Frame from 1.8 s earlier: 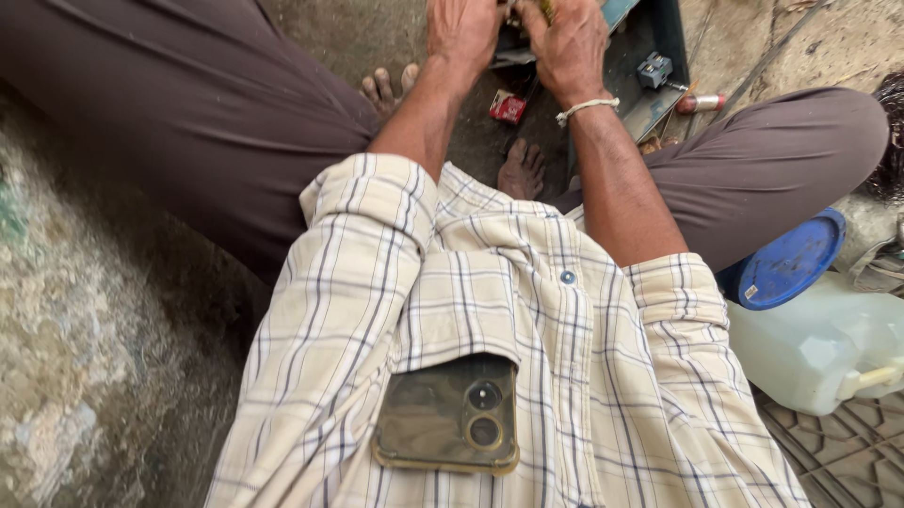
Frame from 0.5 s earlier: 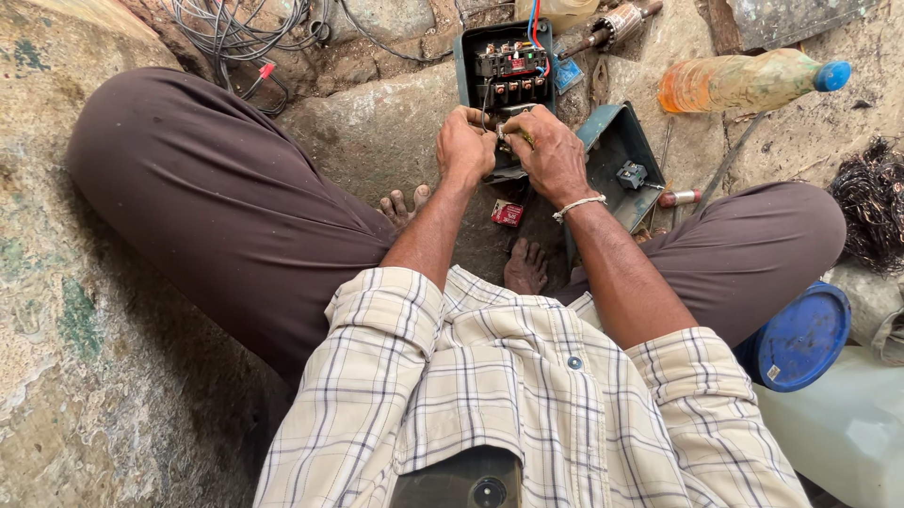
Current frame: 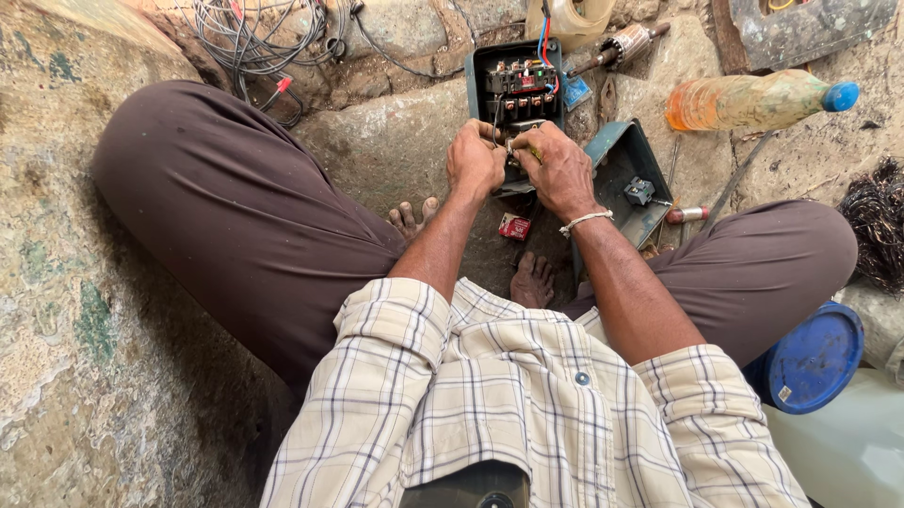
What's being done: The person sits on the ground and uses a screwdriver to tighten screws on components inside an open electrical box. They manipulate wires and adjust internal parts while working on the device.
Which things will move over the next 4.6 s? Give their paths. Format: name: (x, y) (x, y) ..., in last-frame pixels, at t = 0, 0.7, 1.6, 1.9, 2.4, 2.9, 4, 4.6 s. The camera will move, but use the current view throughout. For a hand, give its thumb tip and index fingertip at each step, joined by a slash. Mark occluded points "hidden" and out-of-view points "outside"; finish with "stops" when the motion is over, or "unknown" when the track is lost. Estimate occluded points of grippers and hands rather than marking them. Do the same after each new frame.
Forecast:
yellow-handled screwdriver: (531, 150) (526, 150) (524, 145) (559, 132) (579, 116) (512, 150) (508, 159) (515, 162)
left hand: (500, 154)/(494, 138) (501, 151)/(498, 136) (504, 140)/(499, 122) (498, 134)/(496, 116) (492, 129)/(491, 113) (493, 135)/(487, 121) unknown
right hand: (516, 155)/(515, 148) (518, 155)/(517, 146) (519, 149)/(519, 135) (546, 132)/(548, 113) (558, 107)/(561, 113) (514, 152)/(506, 134) (507, 161)/(505, 148) (514, 161)/(514, 149)

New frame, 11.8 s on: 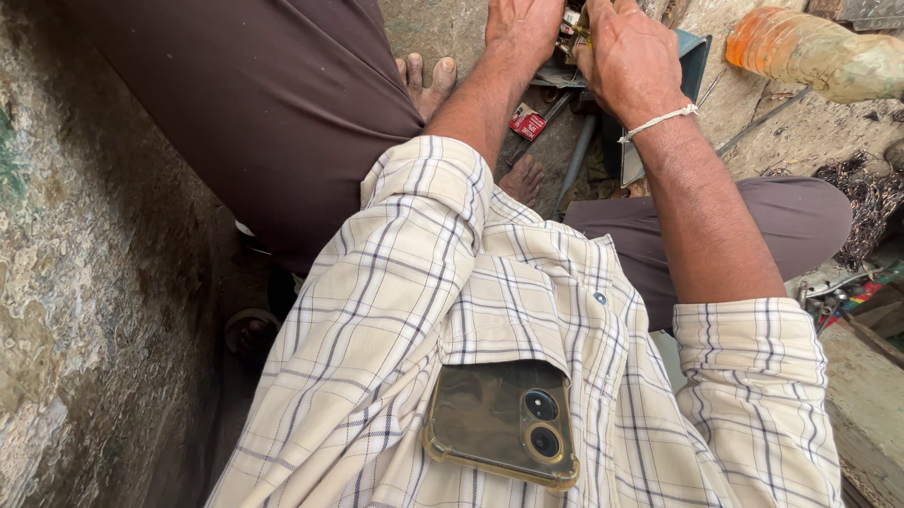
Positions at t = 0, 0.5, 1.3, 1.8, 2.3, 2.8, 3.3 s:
left hand: (538, 15)/(545, 2) (536, 19)/(544, 2) (540, 7)/(545, 0) (549, 18)/(558, 4) (554, 24)/(552, 8) (548, 13)/(552, 7) (545, 7)/(550, 1)
right hand: (585, 42)/(596, 13) (584, 34)/(594, 16) (585, 33)/(610, 22) (602, 22)/(612, 12) (596, 14)/(611, 16) (587, 29)/(605, 10) (596, 22)/(606, 18)

